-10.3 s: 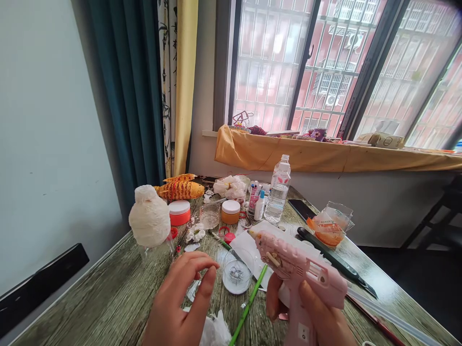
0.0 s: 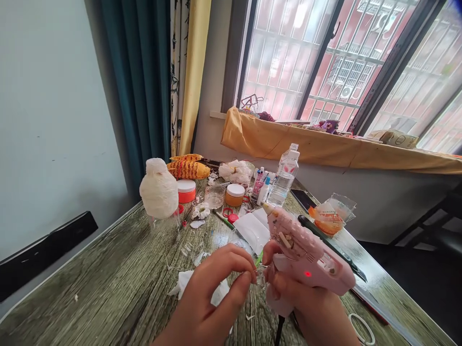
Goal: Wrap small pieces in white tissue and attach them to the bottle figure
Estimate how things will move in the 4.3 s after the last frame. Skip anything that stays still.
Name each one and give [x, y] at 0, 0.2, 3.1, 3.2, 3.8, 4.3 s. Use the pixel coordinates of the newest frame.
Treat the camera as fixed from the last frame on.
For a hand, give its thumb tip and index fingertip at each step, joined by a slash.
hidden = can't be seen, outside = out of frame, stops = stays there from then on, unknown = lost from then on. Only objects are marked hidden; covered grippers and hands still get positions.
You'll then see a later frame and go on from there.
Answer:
pink hot glue gun: [307, 254] [307, 254] [295, 273] [294, 273] [293, 275] [288, 281]
tiny clear craft piece: [258, 278] [257, 275] hidden [251, 287] [257, 274] [253, 276]
left hand: [246, 273]/[256, 294] [246, 272]/[256, 291] [244, 281]/[264, 296] [249, 289]/[266, 294] [248, 292]/[260, 298] [245, 283]/[258, 296]
right hand: [268, 276]/[268, 243] [268, 278]/[265, 245] [249, 278]/[257, 249] [251, 276]/[264, 245] [252, 274]/[257, 243] [253, 278]/[259, 244]

